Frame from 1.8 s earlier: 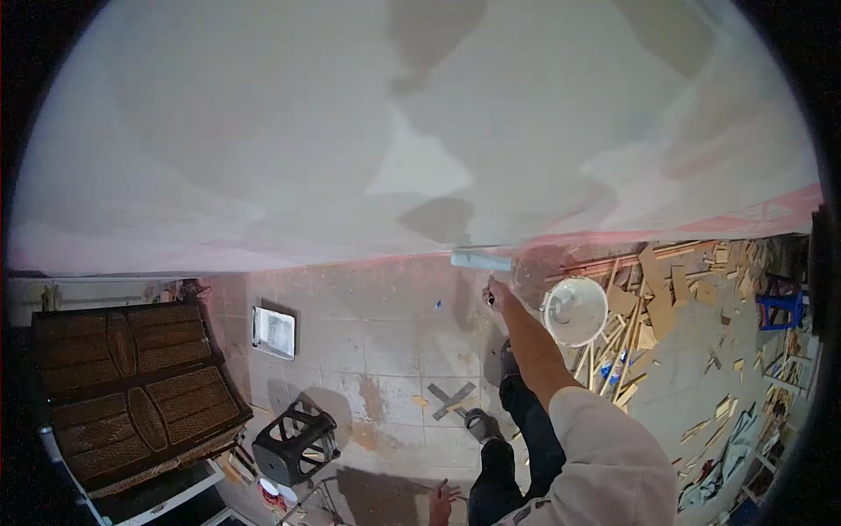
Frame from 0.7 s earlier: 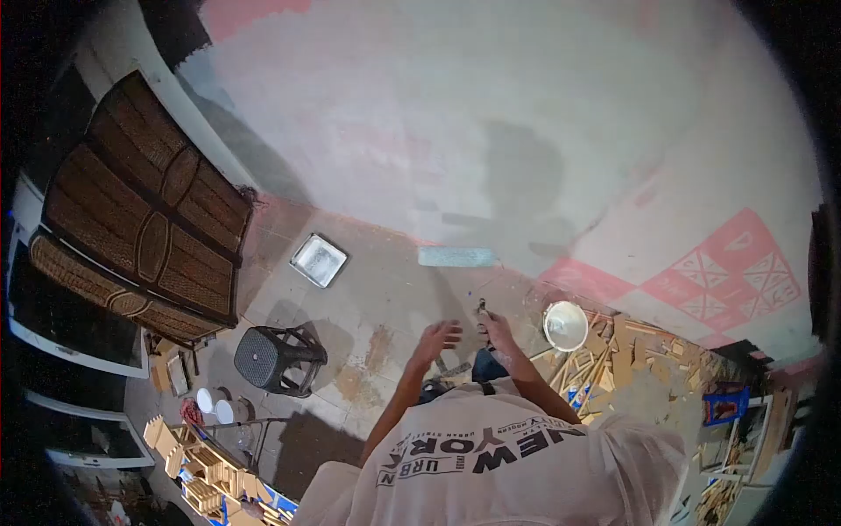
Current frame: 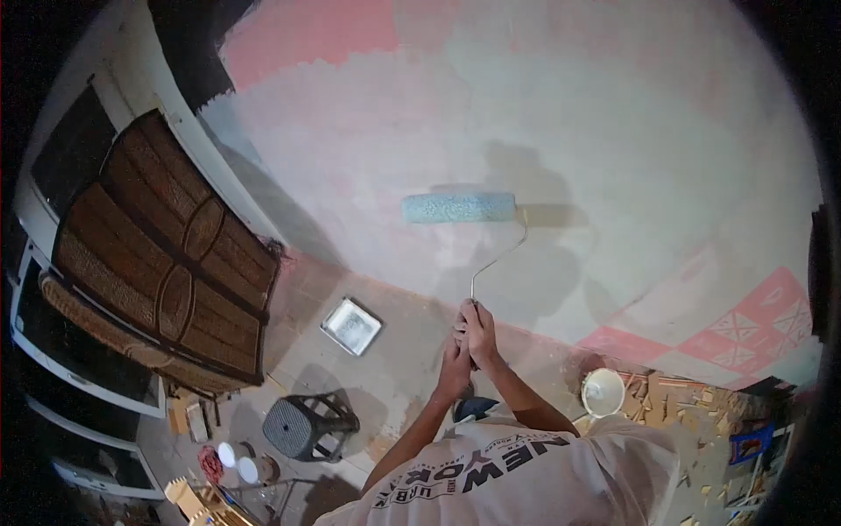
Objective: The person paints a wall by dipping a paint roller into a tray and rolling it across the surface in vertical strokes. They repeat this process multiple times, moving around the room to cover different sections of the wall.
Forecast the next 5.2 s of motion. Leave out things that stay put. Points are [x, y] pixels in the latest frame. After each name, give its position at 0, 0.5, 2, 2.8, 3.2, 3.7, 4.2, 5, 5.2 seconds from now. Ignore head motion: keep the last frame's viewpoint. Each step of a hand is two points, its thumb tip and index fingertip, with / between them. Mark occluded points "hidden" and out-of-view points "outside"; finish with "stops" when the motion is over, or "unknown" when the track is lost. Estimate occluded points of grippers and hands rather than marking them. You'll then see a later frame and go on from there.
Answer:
paint roller with light blue sleeve: [460, 208] [461, 178] [468, 238] [461, 252] [459, 231] [463, 288] [459, 282] [464, 246] [462, 222]
left hand: [467, 336]/[470, 329] [454, 267]/[445, 257] [461, 260]/[459, 258] [459, 267]/[456, 270] [455, 262]/[453, 262] [402, 299]/[404, 300] [368, 379]/[369, 381] [391, 332]/[393, 333] [384, 296]/[388, 296]
right hand: [467, 305]/[465, 316] [461, 241]/[458, 259] [470, 261]/[459, 269] [465, 267]/[454, 276] [464, 257]/[454, 267] [468, 292]/[464, 300] [467, 291]/[466, 294] [476, 271]/[471, 277] [475, 252]/[467, 258]

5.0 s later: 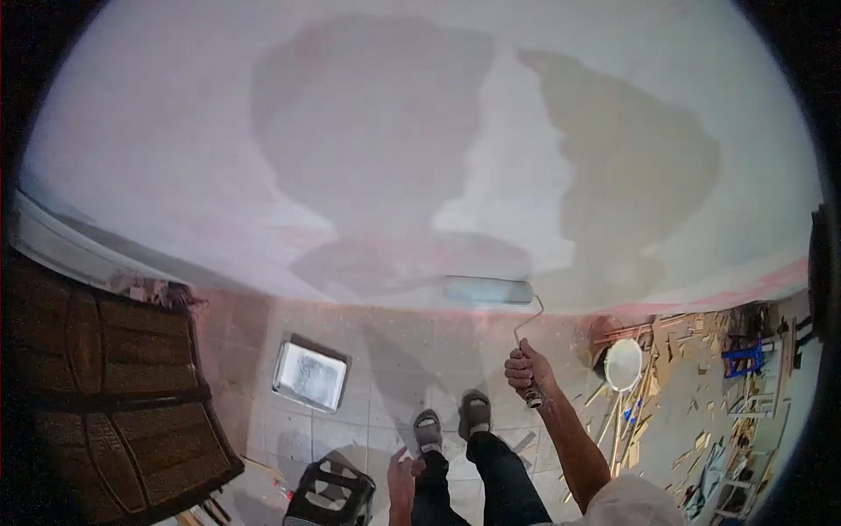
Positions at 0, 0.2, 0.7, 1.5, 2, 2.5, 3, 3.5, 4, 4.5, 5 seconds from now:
paint roller with light blue sleeve: [489, 291] [518, 282] [688, 249] [632, 281] [689, 244] hidden hidden hidden hidden hidden hidden
left hand: [409, 459]/[406, 449] [398, 459]/[397, 443] [447, 505]/[455, 479] [597, 477]/[594, 464] [623, 503]/[603, 477] unknown
right hand: [525, 337]/[525, 356] [559, 346]/[557, 373] [682, 390]/[653, 433] [614, 388]/[593, 421] [644, 402]/[617, 434] unknown

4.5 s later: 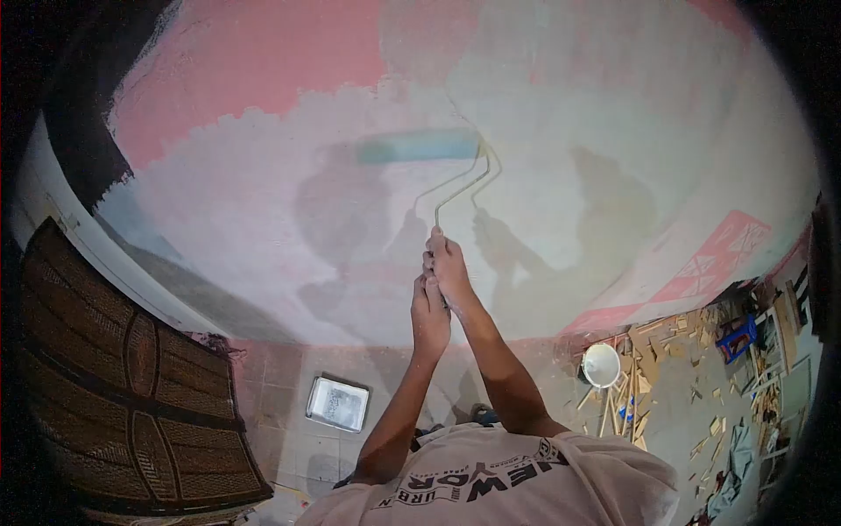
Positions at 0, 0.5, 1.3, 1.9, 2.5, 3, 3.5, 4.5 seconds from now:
paint roller with light blue sleeve: [419, 146] [416, 170] [410, 240] [474, 259] [590, 358] [641, 466] [568, 416] [332, 423]
left hand: [429, 276]/[440, 276] [426, 289]/[438, 289] [417, 337]/[432, 346] [473, 370]/[480, 367] [562, 416]/[561, 409] [481, 470]/[480, 464] [526, 449]/[530, 444] [365, 436]/[357, 435]
right hand: [435, 227]/[430, 252] [432, 245]/[426, 268] [421, 297]/[419, 323] [474, 333]/[473, 349] [583, 389]/[580, 398] [625, 469]/[623, 471] [566, 440]/[567, 437] [465, 411]/[464, 400]

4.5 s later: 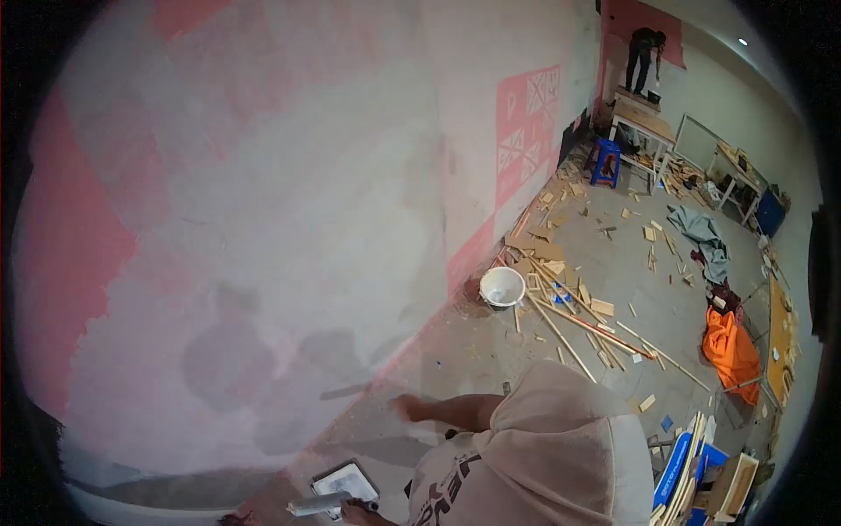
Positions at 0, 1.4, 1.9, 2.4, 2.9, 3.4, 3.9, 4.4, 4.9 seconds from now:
paint roller with light blue sleeve: [319, 504] [263, 491] [308, 494] [330, 502] [328, 502] [328, 505] [326, 507] [330, 504] [348, 495]
left hand: [349, 494]/[345, 498] [286, 485]/[293, 486] [319, 482]/[321, 481] [354, 492]/[355, 488] [363, 487]/[363, 483] stops
right hand: [399, 417]/[391, 410] [294, 473]/[301, 476] [330, 481]/[333, 480] [346, 488]/[349, 487] [342, 488]/[345, 488] [340, 491]/[344, 492] [337, 494]/[342, 495] [342, 491]/[346, 491] [357, 480]/[361, 480]

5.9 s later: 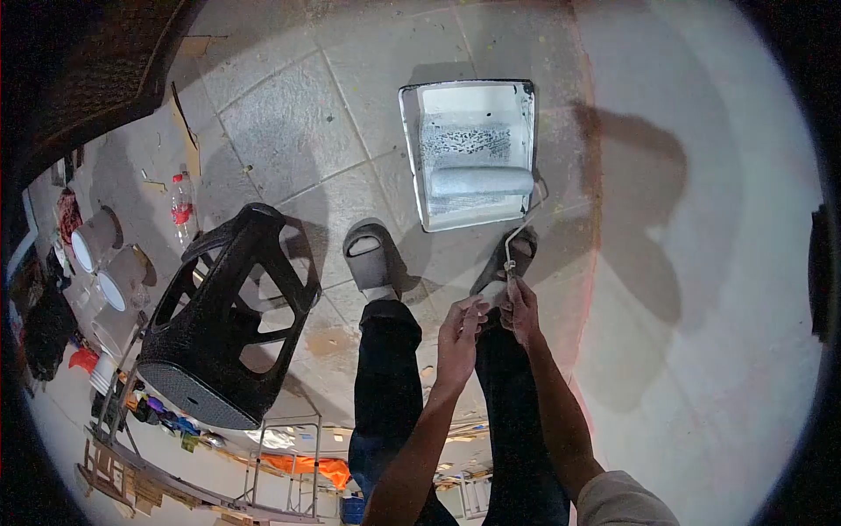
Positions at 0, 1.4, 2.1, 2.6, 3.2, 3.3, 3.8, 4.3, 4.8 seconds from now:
paint roller with light blue sleeve: [481, 181] [462, 140] [525, 165] [635, 335] [626, 329] [627, 322] [615, 285] [629, 292] [666, 336]
left hand: [476, 309]/[482, 299] [478, 317]/[486, 309] [503, 328]/[508, 321] [598, 406]/[580, 406] [584, 367]/[563, 370] [595, 358]/[573, 364] [591, 310]/[576, 317] [592, 323]/[577, 324] [621, 381]/[606, 377]
right hand: [512, 279]/[501, 275] [495, 245]/[485, 248] [531, 309]/[515, 309] [564, 394]/[549, 380] [579, 379]/[569, 363] [573, 359]/[566, 346] [575, 310]/[569, 301] [581, 328]/[583, 320] [610, 388]/[609, 370]

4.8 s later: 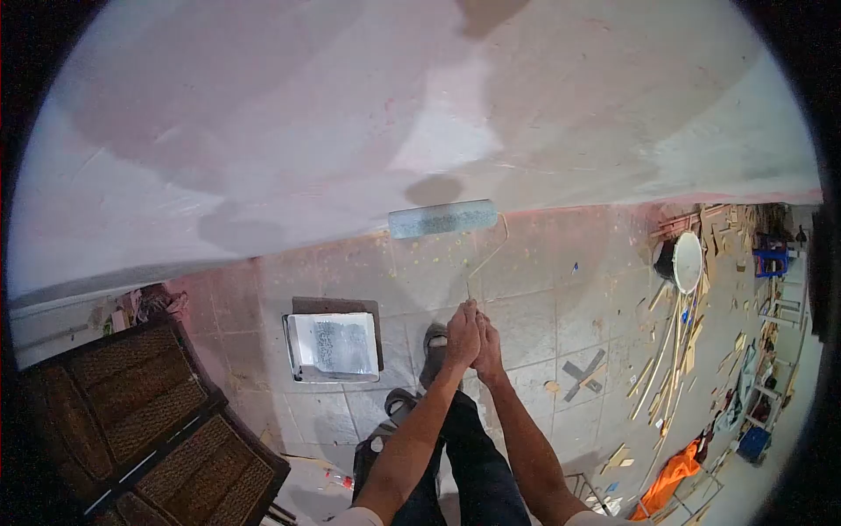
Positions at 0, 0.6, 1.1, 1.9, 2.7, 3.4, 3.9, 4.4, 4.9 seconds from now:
paint roller with light blue sleeve: [442, 218] [433, 218] [432, 217] [440, 199] [439, 192] hidden [433, 207] hidden hidden
left hand: [471, 301]/[475, 309] [466, 305]/[469, 311] [474, 312]/[473, 314] [488, 326]/[485, 344] [532, 370]/[507, 336] outside/[697, 511] [531, 327]/[515, 331] unknown
right hand: [470, 321]/[465, 308] [459, 329]/[460, 313] [467, 334]/[464, 318] [495, 357]/[474, 344] [531, 438]/[492, 433] unknown

